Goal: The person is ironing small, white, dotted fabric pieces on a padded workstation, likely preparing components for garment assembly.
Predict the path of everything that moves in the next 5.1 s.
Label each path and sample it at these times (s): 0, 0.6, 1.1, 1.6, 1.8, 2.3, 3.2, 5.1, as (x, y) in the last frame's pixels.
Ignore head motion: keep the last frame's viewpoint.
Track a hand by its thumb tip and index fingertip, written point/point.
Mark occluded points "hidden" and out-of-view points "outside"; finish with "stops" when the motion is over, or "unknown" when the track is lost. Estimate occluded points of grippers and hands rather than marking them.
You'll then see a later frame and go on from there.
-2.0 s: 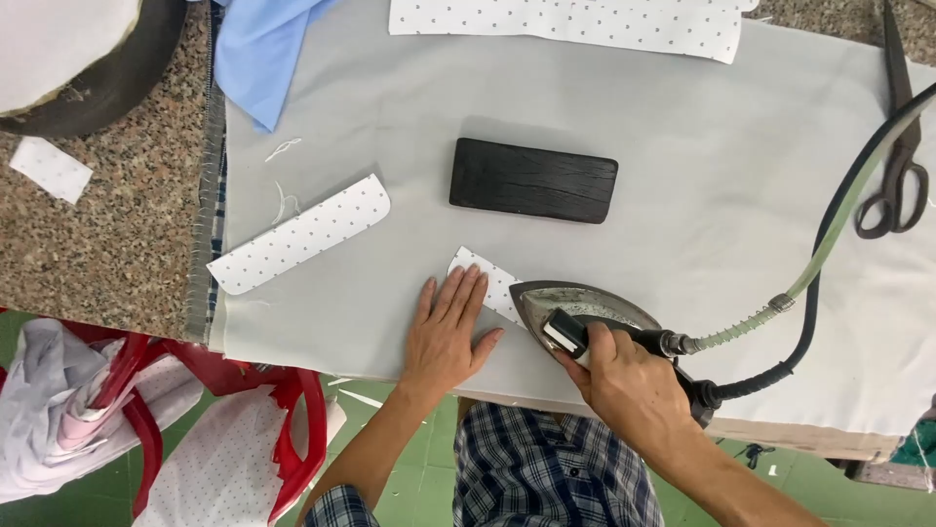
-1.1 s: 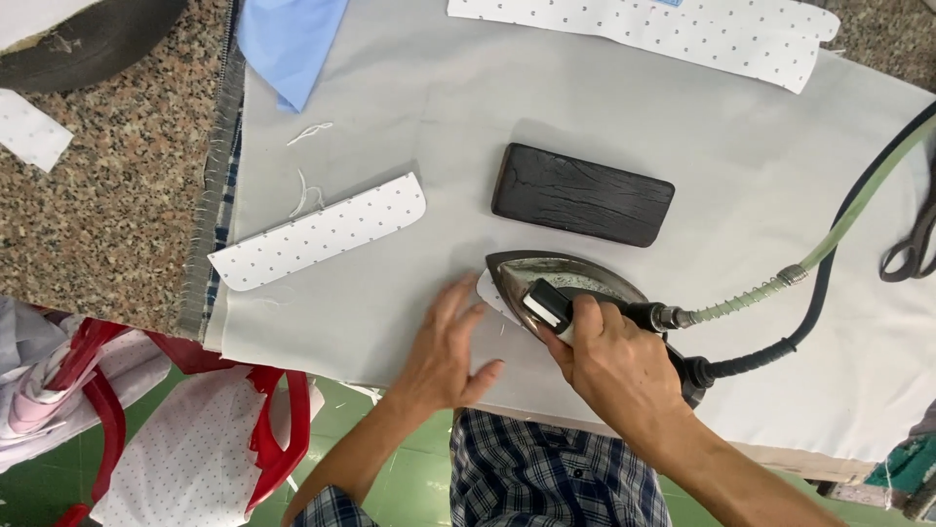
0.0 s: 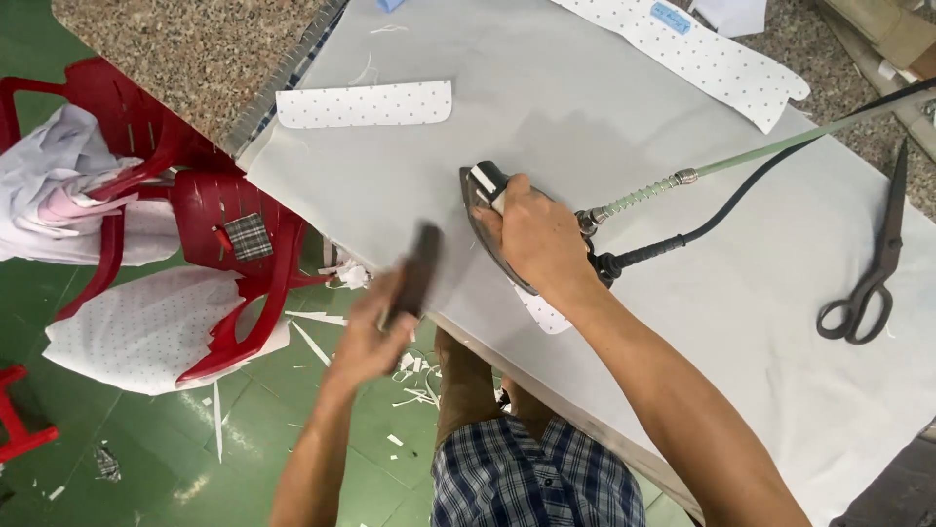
steam iron: (529, 231) (502, 202) (502, 188) (699, 275) (735, 311) (745, 313) (731, 307) (743, 325)
black rectangular pressing block: (414, 278) (568, 355) (558, 339) (511, 212) (529, 226) (589, 315) (540, 98) (540, 98)
white dotted cuff piece: (541, 310) (541, 310) (541, 310) (541, 310) (541, 310) (541, 310) (501, 265) (478, 244)
left hand: (417, 315)/(415, 270) (578, 358)/(603, 346) (574, 362)/(574, 359) (466, 219)/(533, 228) (484, 232)/(542, 238) (524, 322)/(592, 328) (546, 358)/(570, 313) (531, 306)/(534, 287)
right hand: (482, 208)/(517, 210) (454, 198)/(488, 188) (441, 184)/(477, 172) (676, 232)/(718, 254) (699, 326)/(771, 301) (703, 317)/(782, 291) (723, 284)/(779, 274) unknown

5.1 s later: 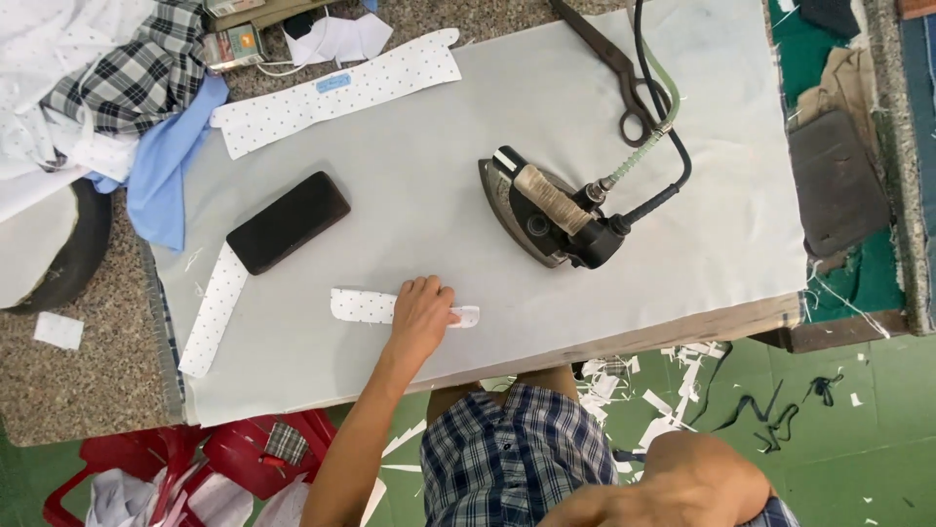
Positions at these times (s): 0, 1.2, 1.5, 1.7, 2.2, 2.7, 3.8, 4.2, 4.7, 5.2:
steam iron: (547, 212) (547, 212) (547, 212) (547, 212) (547, 212) (547, 212) (547, 212) (544, 208) (567, 233) (591, 234)
white dotted cuff piece: (398, 309) (515, 321) (511, 276) (509, 258) (502, 277) (323, 336) (209, 306) stops
oval black and white pressing pad: (47, 246) (47, 246) (47, 246) (47, 246) (47, 246) (47, 246) (36, 238) outside (432, 301) (474, 300)
left hand: (456, 319)/(445, 305) (496, 314)/(503, 315) (489, 332)/(486, 341) (427, 330)/(428, 329) (383, 345)/(393, 326) (258, 388)/(261, 380) outside/(47, 277) outside (380, 354)/(374, 349) (391, 256)/(381, 242)

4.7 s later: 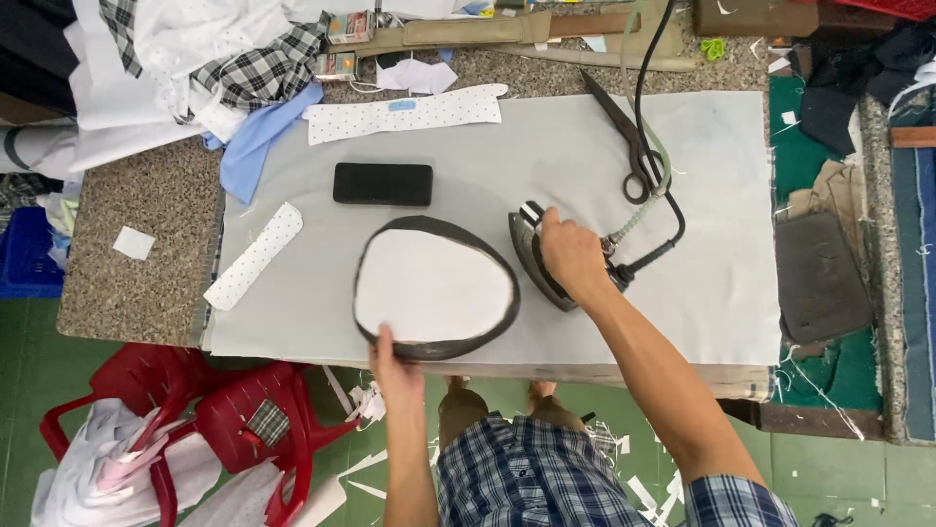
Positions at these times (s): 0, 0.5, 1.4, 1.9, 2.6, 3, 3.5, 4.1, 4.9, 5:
steam iron: (563, 258) (584, 264) (582, 229) (584, 233) (584, 233) (587, 230) (509, 341) (441, 307) (507, 336) (507, 336)
oval black and white pressing pad: (436, 287) (471, 297) (471, 297) (460, 302) (458, 341) (458, 341) (458, 341) (458, 341) (450, 342) (447, 344)
long white dotted collar piece: (404, 113) (404, 113) (203, 259) (201, 355) (380, 327) (390, 314) (381, 302) (374, 303) stops
left hand: (381, 319)/(376, 321) (412, 245)/(407, 234) outside/(35, 230) (212, 317)/(205, 319) (455, 330)/(446, 307) (466, 373)/(467, 345) (457, 354)/(435, 315) (455, 365)/(384, 326) (416, 368)/(380, 354) (418, 371)/(379, 354)
right hand: (557, 236)/(558, 235) (573, 252)/(591, 239) (545, 215)/(568, 206) (498, 306)/(530, 305) (581, 284)/(603, 251) (586, 231)/(603, 205) (493, 332)/(502, 288) (406, 301)/(435, 287) (467, 312)/(503, 306) (466, 320)/(504, 307)

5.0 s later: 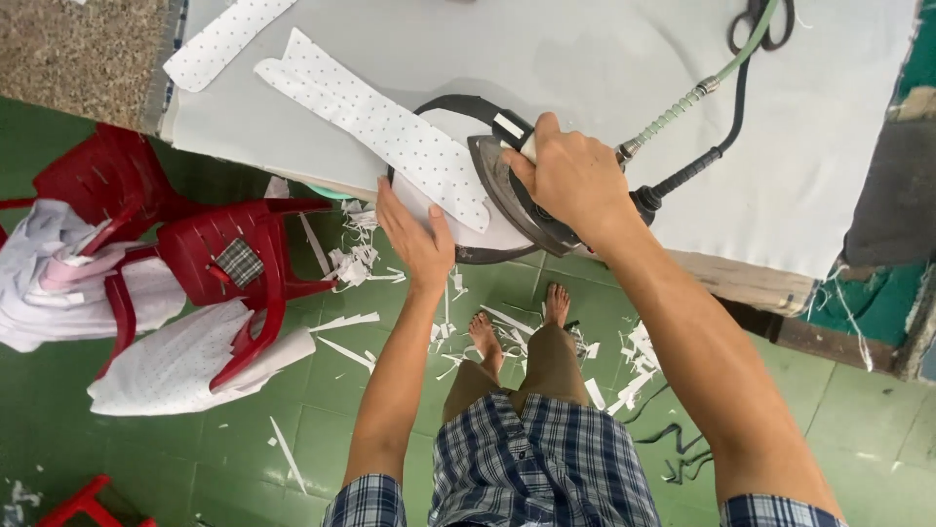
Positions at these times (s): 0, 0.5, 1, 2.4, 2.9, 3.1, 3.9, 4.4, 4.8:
steam iron: (548, 183) (493, 139) (504, 159) (471, 122) (475, 135) (476, 126) (489, 126) (500, 132) (506, 138)
left hand: (431, 206)/(385, 179) (434, 208)/(381, 183) (482, 216)/(387, 186) outside (436, 245)/(416, 246) (431, 229)/(423, 230) (474, 261)/(467, 229) (477, 262)/(479, 209) (475, 264)/(480, 210)
right hand: (504, 153)/(552, 149) (439, 109)/(482, 100) (454, 121)/(492, 114) (424, 110)/(453, 101) (418, 120)/(454, 102) (420, 110)/(459, 92) (423, 112)/(470, 99) (432, 106)/(477, 96) (443, 106)/(490, 102)

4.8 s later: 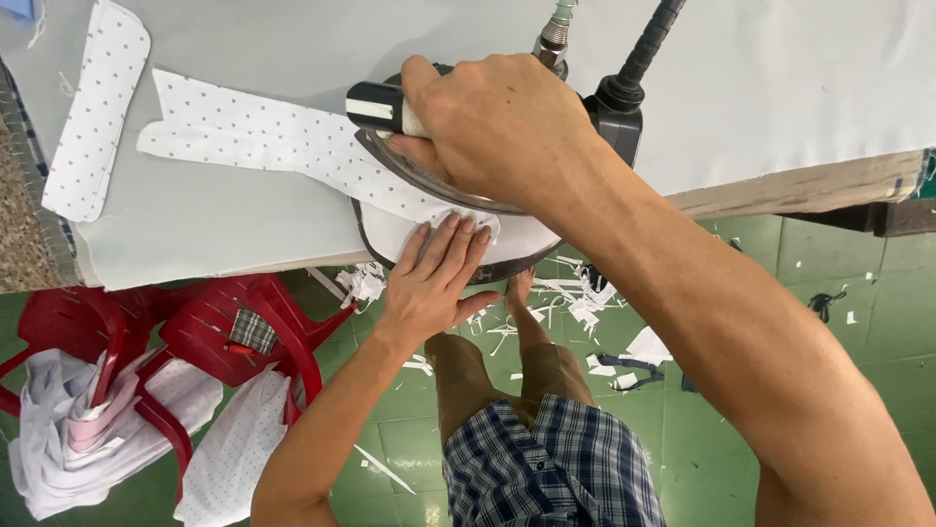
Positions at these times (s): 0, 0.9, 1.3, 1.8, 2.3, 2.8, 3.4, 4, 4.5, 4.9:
steam iron: (490, 143) (517, 171) (528, 181) (539, 205) (552, 193) (539, 227) (529, 240) (498, 269) (481, 297) (473, 300)
long white dotted collar piece: (319, 146) (322, 148) (327, 151) (338, 156) (357, 164) stops
left hand: (504, 293)/(486, 231) (504, 294)/(488, 235) (504, 295)/(485, 235) (492, 306)/(474, 249) (380, 66)/outside outside outside outside (561, 1)/outside (552, 10)/outside
right hand: (390, 137)/(450, 103) (434, 125)/(498, 102) (453, 121)/(521, 123) (489, 129)/(547, 159) (492, 143)/(541, 172) (525, 171)/(553, 222) (524, 189)/(547, 235) (519, 204)/(528, 261) (499, 236)/(504, 281) (489, 243)/(495, 286)

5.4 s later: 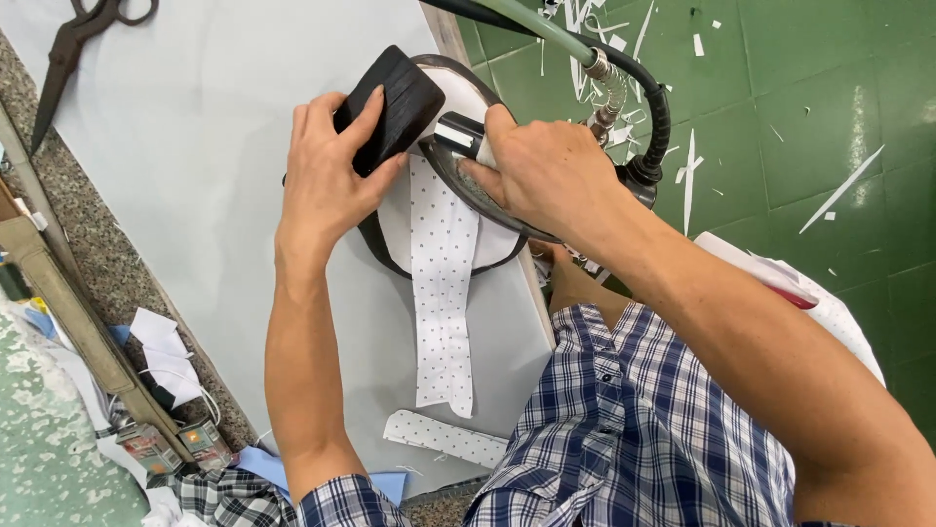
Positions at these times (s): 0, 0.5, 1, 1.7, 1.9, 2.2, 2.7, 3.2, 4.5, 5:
steam iron: (524, 179) (526, 179) (524, 176) (584, 174) (632, 167) outside (304, 33) (304, 41) stops
black rectangular pressing block: (369, 124) (370, 101) (360, 109) (431, 154) (445, 176) (458, 187) (461, 185) (455, 187) (452, 187) (466, 187)
long white dotted collar piece: (442, 271) (442, 271) (442, 271) (442, 271) (442, 271) (442, 271) (442, 271) (442, 271) (435, 314) (463, 395)
left hand: (400, 155)/(381, 91) (399, 132)/(391, 62) (390, 138)/(380, 67) (458, 186)/(460, 123) (476, 205)/(484, 146) (491, 203)/(489, 153) (495, 199)/(491, 151) (502, 205)/(480, 167) (512, 258)/(459, 245) (477, 228)/(495, 176)
right hand: (462, 164)/(513, 149) (462, 172)/(515, 153) (461, 172)/(515, 152) (531, 213)/(558, 179) (575, 221)/(594, 178) (515, 58)/outside (228, 64)/(264, 7) (373, 88)/(307, 54) (459, 222)/(443, 176) (613, 125)/(626, 68)

